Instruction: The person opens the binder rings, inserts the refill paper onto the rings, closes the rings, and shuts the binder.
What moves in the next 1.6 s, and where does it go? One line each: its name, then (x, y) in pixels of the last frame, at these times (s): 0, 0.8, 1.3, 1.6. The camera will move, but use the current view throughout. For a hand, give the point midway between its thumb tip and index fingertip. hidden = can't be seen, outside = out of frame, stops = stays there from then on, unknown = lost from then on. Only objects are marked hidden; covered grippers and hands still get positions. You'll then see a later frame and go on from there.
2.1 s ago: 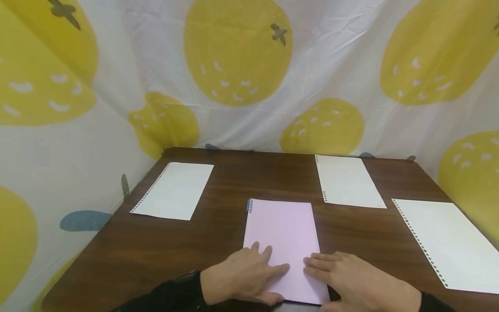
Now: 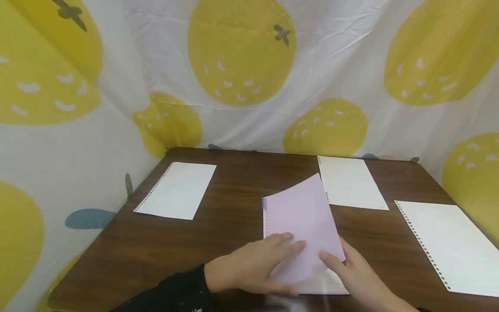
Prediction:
lavender ring binder: (299, 241) (279, 242) (266, 241) (263, 241)
left hand: (292, 254) (246, 186) (212, 199) (211, 214)
right hand: (310, 232) (244, 230) (273, 243) (299, 254)

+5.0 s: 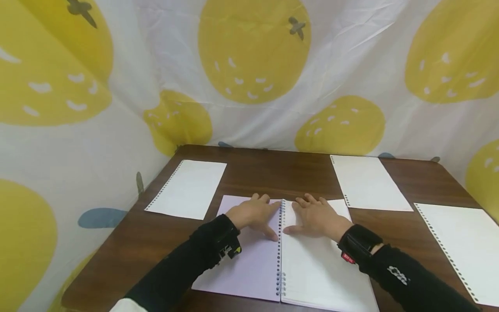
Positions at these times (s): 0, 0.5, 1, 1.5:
left hand: (275, 215) (276, 216) (275, 206) (275, 195)
right hand: (282, 212) (278, 210) (282, 204) (279, 194)

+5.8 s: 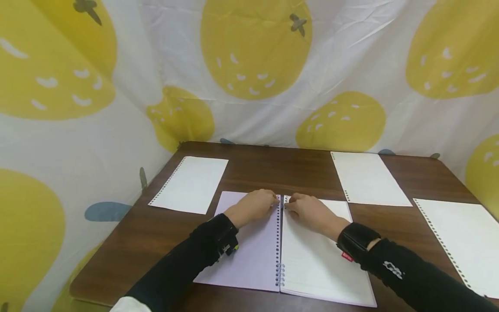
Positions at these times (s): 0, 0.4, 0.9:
left hand: (271, 200) (270, 199) (273, 216)

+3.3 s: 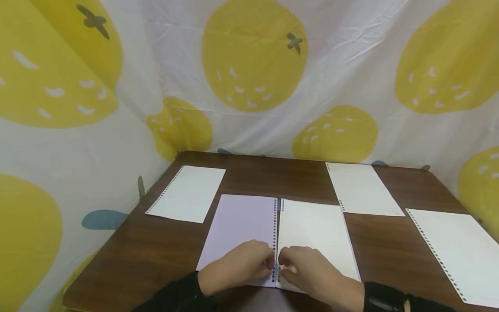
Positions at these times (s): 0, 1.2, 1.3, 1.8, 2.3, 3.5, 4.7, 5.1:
right hand: (273, 261) (273, 269) (272, 269) (273, 269) (274, 268) (276, 269) (278, 276) (279, 276)

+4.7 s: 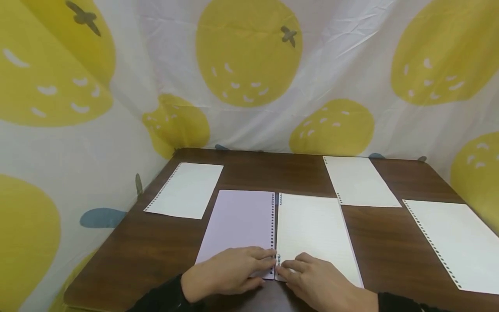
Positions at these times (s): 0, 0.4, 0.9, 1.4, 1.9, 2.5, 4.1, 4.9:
white punched refill sheet: (461, 244) (461, 244) (461, 244) (461, 244) (461, 244) (461, 244) (469, 246) (474, 243)
left hand: (265, 263) (263, 263) (262, 263) (267, 252) (276, 238) (308, 240) (310, 249) (308, 241)
right hand: (276, 269) (277, 270) (277, 270) (282, 257) (318, 233) (404, 223) (487, 249) (490, 238)

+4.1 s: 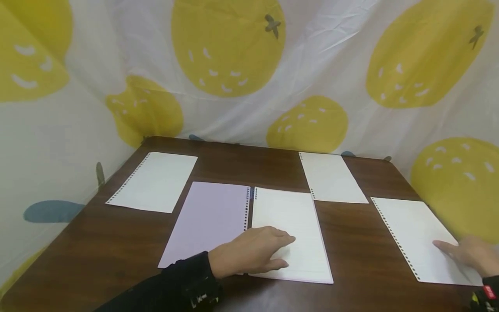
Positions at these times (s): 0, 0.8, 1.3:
white punched refill sheet: (423, 239) (427, 237) (429, 220)
left hand: (283, 245) (283, 237) (296, 221)
right hand: (435, 241) (438, 231) (442, 214)

